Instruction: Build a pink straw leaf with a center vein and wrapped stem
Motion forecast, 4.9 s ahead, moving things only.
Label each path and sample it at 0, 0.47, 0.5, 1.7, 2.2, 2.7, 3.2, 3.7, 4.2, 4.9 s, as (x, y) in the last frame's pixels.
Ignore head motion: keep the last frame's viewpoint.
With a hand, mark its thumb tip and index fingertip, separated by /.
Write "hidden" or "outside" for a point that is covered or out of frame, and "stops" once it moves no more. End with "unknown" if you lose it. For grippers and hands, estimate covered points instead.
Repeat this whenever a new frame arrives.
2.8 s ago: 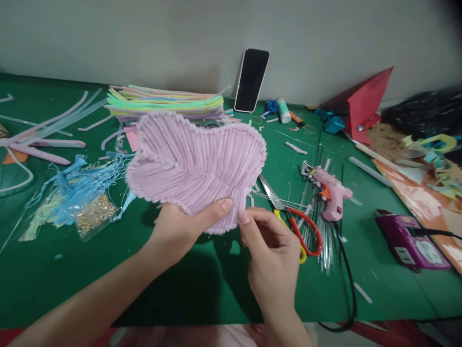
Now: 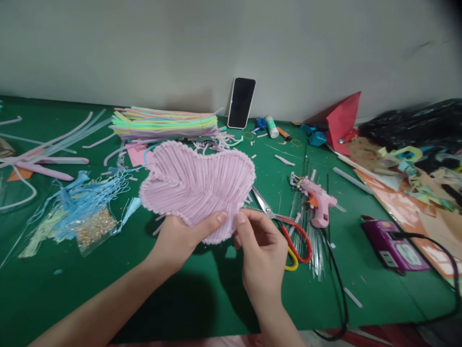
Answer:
pink pipe-cleaner leaf with wire stem: (200, 188) (205, 190) (205, 190) (191, 186) (208, 198) (212, 204) (213, 208) (213, 204) (213, 192) (215, 230)
left hand: (230, 211)/(220, 192) (229, 211)/(224, 187) (228, 211)/(224, 188) (214, 199)/(211, 178) (220, 210)/(219, 185) (211, 203)/(228, 199) (212, 208)/(231, 200) (201, 188)/(227, 198) (213, 206)/(197, 167) (222, 214)/(218, 212)
right hand: (242, 214)/(235, 218) (238, 210)/(235, 216) (238, 210)/(235, 216) (245, 248)/(240, 237) (262, 179)/(254, 179) (245, 217)/(236, 214) (248, 222)/(239, 225) (248, 215)/(244, 216) (245, 200)/(246, 205) (246, 206)/(247, 210)

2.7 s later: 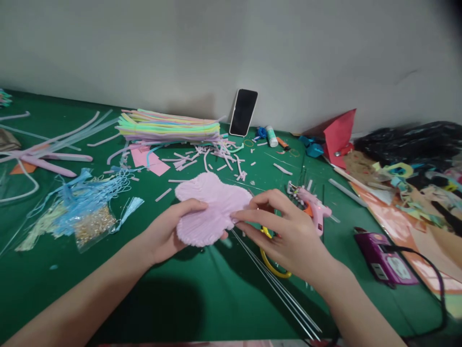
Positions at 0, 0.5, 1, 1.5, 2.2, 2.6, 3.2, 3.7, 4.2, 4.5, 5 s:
pink pipe-cleaner leaf with wire stem: (212, 207) (213, 212) (213, 207) (214, 196) (214, 233) (213, 251) (205, 259) (218, 211) (226, 193) (217, 198) (212, 192)
left hand: (211, 206)/(227, 204) (211, 211)/(229, 205) (202, 191)/(226, 202) (213, 209)/(200, 171) (221, 218)/(217, 215) (222, 231)/(224, 222) (222, 230)/(221, 225) (219, 219)/(225, 215) (196, 185)/(201, 189) (205, 198)/(206, 181) (199, 195)/(205, 190)
right hand: (243, 222)/(235, 218) (246, 227)/(237, 229) (245, 220)/(242, 221) (244, 205)/(244, 210) (245, 211)/(245, 215) (240, 218)/(243, 221) (247, 228)/(241, 230) (242, 218)/(240, 214) (252, 206)/(245, 202) (251, 209)/(250, 189) (305, 211)/(317, 227)

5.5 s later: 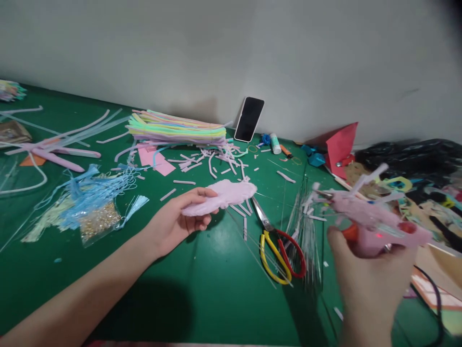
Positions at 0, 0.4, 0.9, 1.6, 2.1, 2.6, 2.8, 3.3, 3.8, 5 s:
pink pipe-cleaner leaf with wire stem: (221, 197) (225, 193) (227, 194) (230, 195) (230, 196) (230, 196) (230, 196) (229, 196) (231, 201) (223, 220)
pink hot glue gun: (370, 221) (321, 245) (319, 248) (318, 250) (319, 251) (319, 252) (320, 252) (317, 246) (316, 215) (307, 217)
left hand: (207, 200)/(212, 197) (212, 199)/(217, 195) (215, 202)/(220, 196) (217, 202)/(222, 197) (218, 203)/(223, 198) (218, 203)/(223, 197) (218, 204)/(223, 198) (217, 204)/(223, 197) (217, 206)/(224, 203) (209, 198)/(233, 219)
right hand: (329, 227)/(364, 224) (290, 235)/(302, 232) (283, 238)/(291, 238) (288, 234)/(289, 243) (288, 237)/(290, 239) (289, 236)/(289, 238) (289, 237)/(290, 236) (283, 239)/(289, 240) (312, 220)/(329, 227) (247, 231)/(244, 233)

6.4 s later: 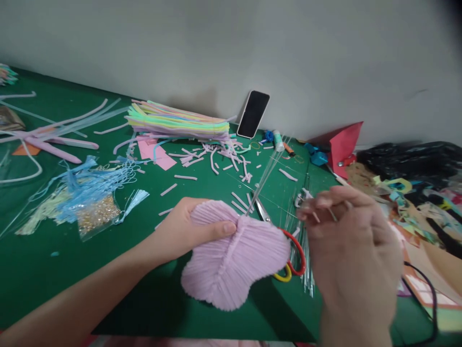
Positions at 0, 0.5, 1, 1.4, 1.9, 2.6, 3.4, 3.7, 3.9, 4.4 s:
pink pipe-cleaner leaf with wire stem: (230, 254) (228, 254) (228, 253) (226, 256) (227, 255) (229, 250) (225, 257) (225, 255) (225, 256) (220, 259)

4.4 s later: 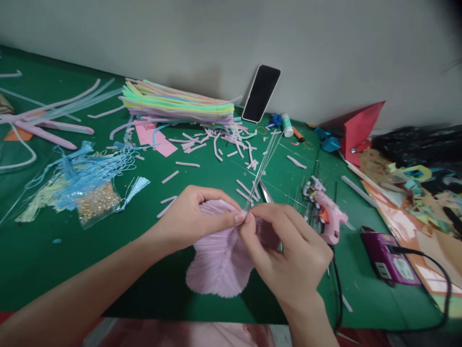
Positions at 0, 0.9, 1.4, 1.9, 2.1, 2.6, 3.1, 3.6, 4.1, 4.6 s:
pink pipe-cleaner leaf with wire stem: (226, 249) (232, 254) (231, 254) (228, 245) (224, 242) (221, 244) (223, 243) (235, 211) (228, 182) (221, 211)
left hand: (248, 218)/(242, 218) (246, 215)/(240, 216) (246, 220)/(239, 218) (243, 219)/(237, 211) (242, 221)/(236, 216) (242, 217)/(233, 216) (244, 217)/(233, 215) (222, 177)/(229, 180) (212, 171)/(213, 169) (216, 182)/(214, 183)
right hand: (252, 220)/(249, 223) (266, 222)/(265, 215) (250, 218)/(250, 223) (252, 208)/(248, 214) (253, 204)/(245, 212) (248, 206)/(241, 212) (255, 206)/(242, 213) (273, 201)/(264, 204) (266, 216)/(265, 194) (240, 282)/(229, 269)

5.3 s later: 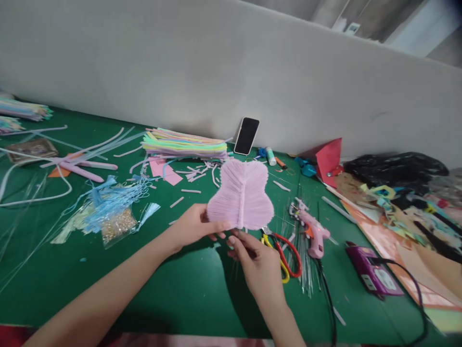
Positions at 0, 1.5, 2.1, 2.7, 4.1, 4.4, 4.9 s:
pink pipe-cleaner leaf with wire stem: (241, 197) (236, 214) (237, 218) (224, 188) (218, 232) stops
left hand: (234, 227)/(229, 225) (233, 227)/(231, 215) (233, 225)/(231, 221) (214, 194)/(225, 195) unknown
right hand: (230, 239)/(228, 233) (244, 199)/(241, 198) (257, 193)/(252, 197) (266, 190)/(257, 189) (235, 208)/(233, 217) (237, 206)/(235, 212) (240, 199)/(238, 199)

